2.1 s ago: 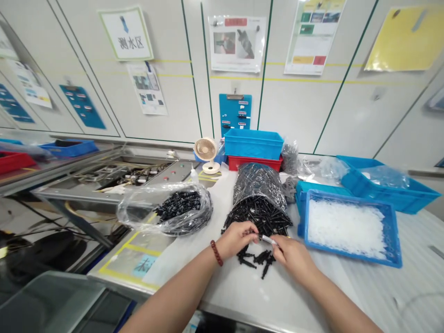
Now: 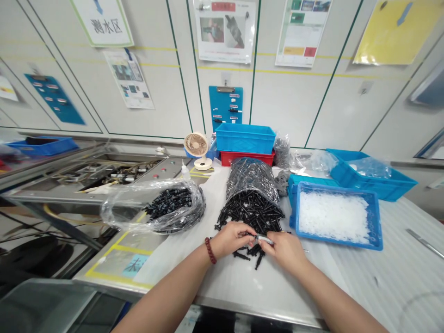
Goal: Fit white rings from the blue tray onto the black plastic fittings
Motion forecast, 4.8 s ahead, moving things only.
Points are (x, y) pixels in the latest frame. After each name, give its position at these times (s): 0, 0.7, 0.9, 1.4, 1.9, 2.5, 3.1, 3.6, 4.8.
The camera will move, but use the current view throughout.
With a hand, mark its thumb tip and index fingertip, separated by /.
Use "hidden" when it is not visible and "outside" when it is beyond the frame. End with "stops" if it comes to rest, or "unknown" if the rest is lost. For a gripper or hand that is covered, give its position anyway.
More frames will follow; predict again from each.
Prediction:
slim metal tweezers: (265, 240) (259, 237) (261, 240) (260, 247) (269, 230) (268, 232) (266, 236) (263, 241) (261, 241)
black plastic fitting: (248, 235) (249, 231) (247, 234) (249, 239) (240, 243) (246, 225) (248, 230) (249, 235) (249, 238)
left hand: (256, 237)/(257, 238) (256, 232)/(253, 233) (257, 238)/(253, 236) (261, 248)/(255, 243) (241, 247)/(242, 248) (252, 228)/(253, 228) (253, 231)/(255, 231) (254, 239)/(255, 238) (258, 240)/(260, 240)
right hand: (261, 239)/(270, 247) (261, 240)/(255, 236) (259, 241)/(263, 244) (254, 241)/(263, 248) (269, 233)/(266, 232) (268, 233)/(266, 235) (266, 237)/(266, 241) (264, 244)/(264, 247) (263, 243)/(261, 245)

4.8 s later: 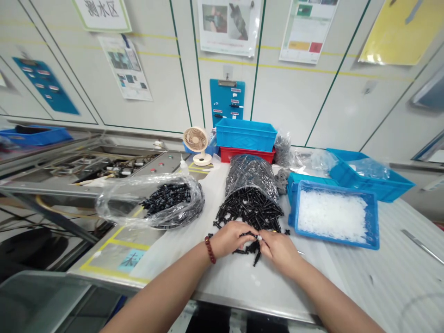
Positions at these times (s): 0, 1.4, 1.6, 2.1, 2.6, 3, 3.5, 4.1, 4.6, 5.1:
slim metal tweezers: (260, 239) (265, 234) (270, 227) (264, 237) (268, 232) (268, 228) (268, 226) (267, 229) (266, 227) (272, 226)
black plastic fitting: (248, 235) (247, 229) (244, 222) (236, 210) (234, 213) (236, 215) (236, 214) (232, 212) hidden hidden
left hand: (257, 237)/(259, 237) (254, 232)/(255, 232) (250, 223)/(253, 221) (241, 212)/(244, 206) (242, 209)/(238, 219) (247, 217)/(240, 218) (246, 212)/(249, 215) (244, 212)/(242, 214) (240, 206)/(238, 222) (237, 205)/(234, 220)
right hand: (262, 240)/(260, 242) (265, 234)/(266, 239) (267, 228)/(268, 233) (260, 236)/(260, 235) (266, 234)/(261, 227) (267, 230)/(262, 227) (267, 227)/(270, 239) (266, 230)/(265, 239) (266, 230)/(263, 234) (270, 227)/(265, 226)

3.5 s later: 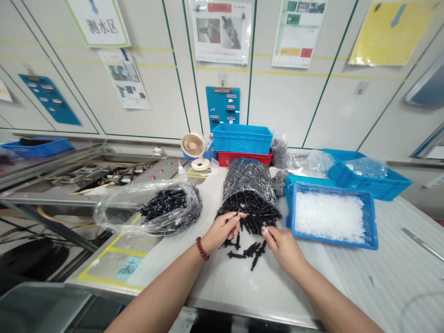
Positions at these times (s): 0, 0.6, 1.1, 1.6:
left hand: (241, 215)/(245, 219) (240, 215)/(238, 218) (235, 210)/(234, 226) (231, 209)/(230, 224)
right hand: (264, 230)/(267, 243) (262, 233)/(261, 242) (262, 233)/(259, 237) (266, 230)/(262, 229)

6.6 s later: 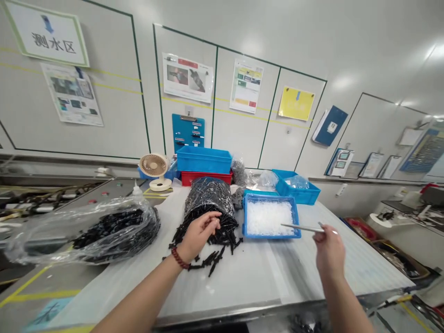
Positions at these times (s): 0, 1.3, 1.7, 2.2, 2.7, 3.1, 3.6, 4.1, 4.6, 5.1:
slim metal tweezers: (305, 228) (303, 217) (299, 216) (299, 216) (301, 217) (298, 215) (295, 211) (290, 216) (288, 216) (286, 218)
right hand: (319, 219)/(316, 221) (319, 214)/(315, 217) (314, 212)/(311, 216) (314, 213)/(309, 218) (316, 214)/(311, 218) (306, 210)/(304, 214) (308, 211)/(305, 215) (305, 212)/(302, 216) (303, 211)/(300, 216) (297, 211)/(295, 216)

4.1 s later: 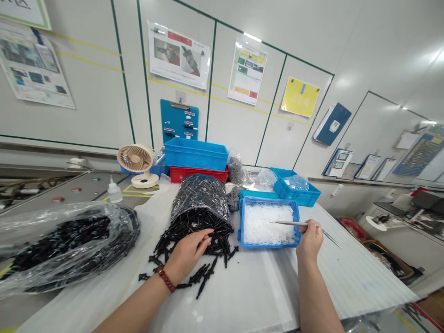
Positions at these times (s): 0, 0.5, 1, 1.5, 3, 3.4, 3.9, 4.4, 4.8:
slim metal tweezers: (292, 223) (290, 223) (289, 226) (280, 218) (227, 261) (227, 258) (231, 256) (281, 216) (280, 221)
left hand: (207, 239)/(213, 231) (208, 238)/(213, 233) (208, 239)/(213, 233) (209, 239)/(215, 233) (228, 260)/(225, 259) (228, 262)/(230, 250) (225, 259)/(224, 256) (215, 244)/(220, 232) (213, 242)/(219, 234)
right hand: (310, 220)/(306, 224) (308, 218)/(304, 223) (301, 218)/(298, 223) (295, 215)/(292, 219) (227, 262)/(222, 239) (226, 261)/(220, 243) (236, 250)/(234, 255) (296, 216)/(292, 223) (296, 216)/(292, 226)

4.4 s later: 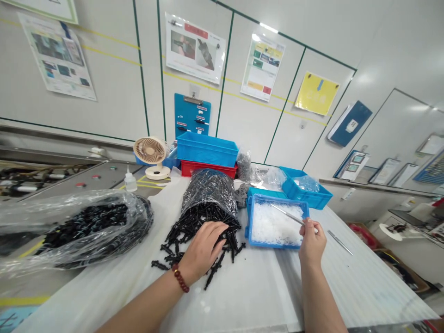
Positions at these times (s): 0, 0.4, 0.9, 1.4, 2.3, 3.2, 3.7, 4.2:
slim metal tweezers: (291, 216) (290, 222) (287, 223) (285, 223) (282, 221) (284, 223) (284, 219) (251, 240)
left hand: (224, 239)/(230, 227) (223, 237)/(229, 229) (223, 238)/(229, 231) (223, 238)/(229, 231) (223, 238)/(229, 233) (224, 239)/(229, 235) (224, 239)/(229, 234) (233, 245)/(227, 246)
right hand: (308, 218)/(303, 224) (308, 218)/(303, 228) (304, 217)/(300, 227) (301, 218)/(298, 228) (296, 217)/(292, 227) (296, 218)/(293, 229) (297, 216)/(294, 225) (267, 229)/(265, 239)

